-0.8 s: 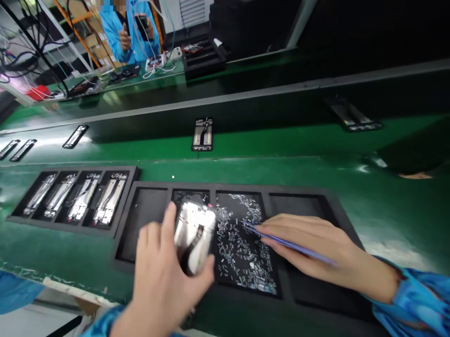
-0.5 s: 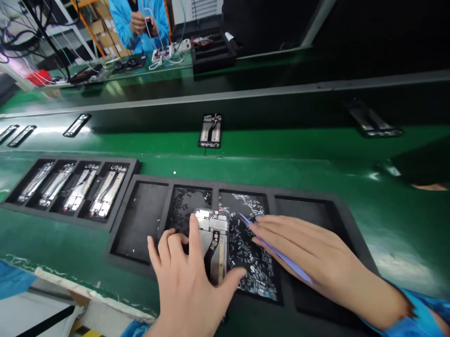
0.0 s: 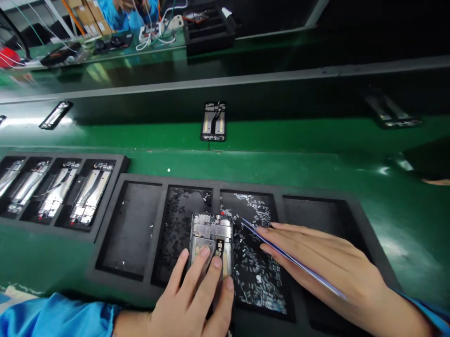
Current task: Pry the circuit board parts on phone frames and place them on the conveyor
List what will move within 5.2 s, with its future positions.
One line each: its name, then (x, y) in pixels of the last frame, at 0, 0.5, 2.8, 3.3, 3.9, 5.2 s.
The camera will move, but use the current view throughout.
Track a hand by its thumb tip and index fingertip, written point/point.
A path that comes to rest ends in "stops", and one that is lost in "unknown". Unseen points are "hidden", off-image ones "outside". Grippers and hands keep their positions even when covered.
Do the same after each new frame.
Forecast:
phone frame with circuit board: (212, 257) (212, 262) hidden hidden (222, 267) (225, 265)
purple-blue tweezers: (292, 258) (284, 261) (214, 194) (212, 197) (241, 188) (239, 198)
left hand: (241, 333)/(230, 284) (233, 318)/(243, 302) unknown
right hand: (275, 247)/(261, 234) (274, 248)/(257, 239) (196, 206)/(196, 209) (197, 210)/(196, 216) (216, 198)/(217, 185) (216, 207)/(212, 196)

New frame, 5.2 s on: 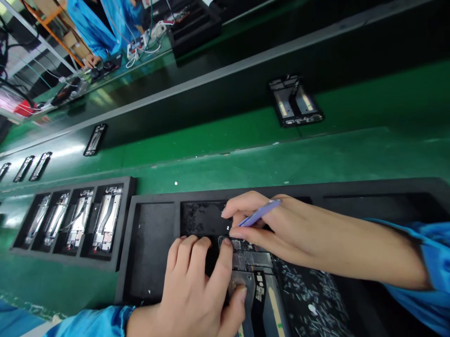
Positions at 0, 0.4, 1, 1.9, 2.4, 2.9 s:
purple-blue tweezers: (257, 215) (255, 212) (258, 202) (258, 202) (261, 191) (335, 139)
left hand: (235, 284)/(230, 244) (234, 283)/(231, 243) (239, 290)/(228, 242) (236, 284)/(230, 236) (235, 294)/(230, 250) unknown
right hand: (231, 230)/(226, 215) (232, 225)/(241, 227) (237, 214)/(249, 220) (249, 209)/(254, 207) (245, 193)/(254, 189) (316, 127)/(297, 127)

